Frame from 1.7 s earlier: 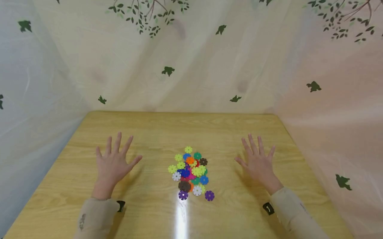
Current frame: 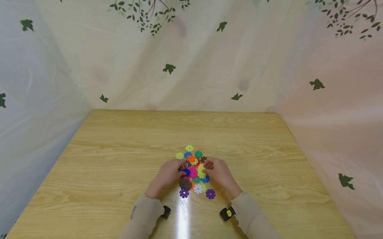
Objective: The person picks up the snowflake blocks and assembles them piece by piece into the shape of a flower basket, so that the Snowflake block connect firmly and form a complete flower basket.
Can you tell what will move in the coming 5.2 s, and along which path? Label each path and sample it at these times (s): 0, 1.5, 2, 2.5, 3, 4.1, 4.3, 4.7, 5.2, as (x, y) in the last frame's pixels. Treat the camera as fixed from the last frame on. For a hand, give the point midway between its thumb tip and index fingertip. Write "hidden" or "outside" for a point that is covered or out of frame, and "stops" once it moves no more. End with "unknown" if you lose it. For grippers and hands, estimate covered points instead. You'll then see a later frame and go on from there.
dark blue snowflake block: (186, 173) (186, 166) (181, 166) (182, 168) (183, 167) (182, 165) (181, 165) (177, 162) (180, 165)
yellow snowflake block: (201, 169) (194, 167) (189, 166) (189, 168) (191, 167) (192, 165) (192, 165) (186, 163) (188, 167)
yellow snowflake block: (202, 170) (202, 170) (201, 169) (201, 169) (199, 168) (199, 170) (199, 170) (192, 162) (195, 170)
yellow snowflake block: (202, 174) (202, 174) (202, 174) (202, 174) hidden hidden hidden (200, 168) (199, 162)
left hand: (187, 172) (188, 170) (183, 168) (184, 170) (184, 169) (189, 165) (188, 165) (184, 162) (188, 167)
right hand: (204, 169) (201, 164) (202, 174) (203, 172) (202, 167) (199, 164) (197, 164) (200, 167) (199, 162)

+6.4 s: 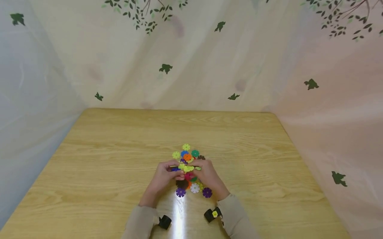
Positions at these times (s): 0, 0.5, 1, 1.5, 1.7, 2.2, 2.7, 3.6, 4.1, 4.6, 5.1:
dark blue snowflake block: (175, 169) (175, 167) (176, 164) (176, 165) (177, 166) (180, 159) stops
yellow snowflake block: hidden hidden (185, 174) (186, 172) (186, 172) (187, 170) (186, 171) (181, 173) (181, 173) (183, 173) (177, 174)
left hand: (184, 169) (182, 167) (182, 164) (183, 169) (183, 170) (181, 162) (181, 165) (179, 165) stops
right hand: (189, 168) (189, 167) (190, 167) (191, 168) (191, 169) (193, 165) (193, 166) (192, 160) (189, 163) (189, 163) (201, 166)

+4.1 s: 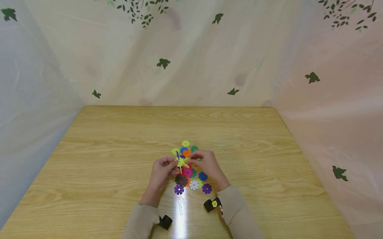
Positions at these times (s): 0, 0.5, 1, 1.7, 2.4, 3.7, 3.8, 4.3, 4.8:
dark blue snowflake block: (178, 155) (179, 154) (180, 156) (182, 157) (184, 157) (193, 152) (193, 152) (191, 152) (189, 153)
yellow snowflake block: (181, 163) (182, 162) (180, 163) (181, 163) (182, 164) (186, 154) (186, 154) (183, 153) (180, 152)
yellow snowflake block: (181, 170) (182, 170) (176, 170) (177, 171) (178, 172) (179, 157) (179, 157) (176, 154) (175, 151)
yellow snowflake block: (186, 166) (188, 166) (182, 169) (183, 169) (185, 171) (184, 162) (184, 162) (179, 160) (176, 156)
yellow snowflake block: (187, 160) (188, 160) (185, 164) (187, 166) (189, 167) (190, 161) (190, 161) (184, 160) (182, 161)
green snowflake block: hidden hidden (202, 164) (198, 159) (190, 162) (194, 156) (194, 157) (190, 157) (186, 159)
left hand: (179, 162) (180, 162) (178, 161) (178, 161) (180, 163) (182, 156) (182, 156) (179, 155) (178, 154)
right hand: (188, 160) (188, 159) (201, 163) (198, 161) (190, 163) (194, 159) (194, 160) (190, 160) (188, 162)

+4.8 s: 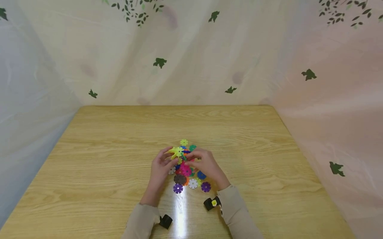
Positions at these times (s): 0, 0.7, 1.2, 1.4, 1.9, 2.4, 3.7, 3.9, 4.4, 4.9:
dark blue snowflake block: (187, 152) (182, 154) (188, 160) (188, 160) (188, 162) (187, 164) (184, 160) (186, 163) (190, 170) (190, 171)
yellow snowflake block: (178, 151) (175, 152) (181, 156) (182, 157) (182, 157) (182, 158) (177, 155) (181, 158) (185, 163) (186, 164)
yellow snowflake block: (172, 150) (169, 151) (175, 152) (175, 151) (176, 153) (176, 154) (173, 150) (175, 153) (181, 157) (181, 158)
green snowflake block: (184, 158) (179, 159) (183, 164) (183, 164) (183, 165) (181, 166) (179, 162) (180, 166) (183, 172) (184, 172)
pink snowflake block: (187, 171) (187, 166) (191, 156) (191, 155) (191, 158) (190, 158) (185, 154) (189, 158) (193, 164) (193, 166)
green snowflake block: (192, 173) (192, 173) (192, 173) (192, 173) (192, 173) (192, 173) (194, 168) (196, 163) (194, 158) (193, 160)
right hand: (186, 161) (188, 171) (191, 157) (191, 156) (191, 157) (189, 159) (194, 167) (197, 161) (195, 156) (194, 157)

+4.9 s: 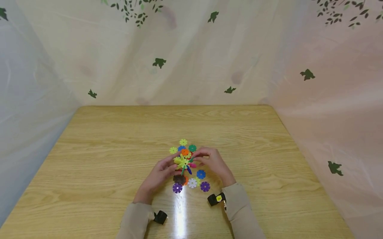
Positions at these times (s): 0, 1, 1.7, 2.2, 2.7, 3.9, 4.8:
dark blue snowflake block: (189, 171) (190, 171) (181, 165) (176, 165) stops
yellow snowflake block: (185, 163) (185, 164) (182, 156) (179, 157) stops
yellow snowflake block: (178, 160) (179, 161) (177, 151) stops
yellow snowflake block: (180, 167) (180, 167) (174, 155) stops
green snowflake block: (183, 172) (183, 172) (176, 161) (173, 160) stops
pink snowflake block: (193, 165) (193, 167) (187, 163) (184, 164) (184, 166) stops
brown snowflake block: hidden hidden hidden (199, 156) (197, 156) (192, 156) (187, 156)

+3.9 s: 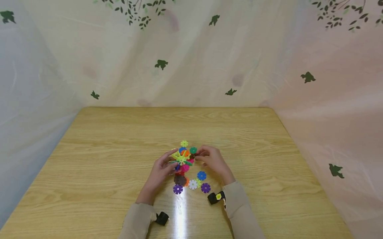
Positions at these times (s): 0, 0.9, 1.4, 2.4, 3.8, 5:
yellow snowflake block: (182, 160) (181, 160) (182, 162) (179, 161) (174, 159) (173, 159)
green snowflake block: (189, 163) (187, 164) (188, 166) (186, 162) (181, 160) (178, 164)
brown snowflake block: (193, 157) (189, 157) (189, 159) (185, 157) (180, 156) hidden
orange snowflake block: (186, 153) (186, 153) (186, 153) (186, 153) hidden (176, 158)
right hand: (195, 156) (191, 157) (191, 159) (191, 154) (192, 149) (185, 154)

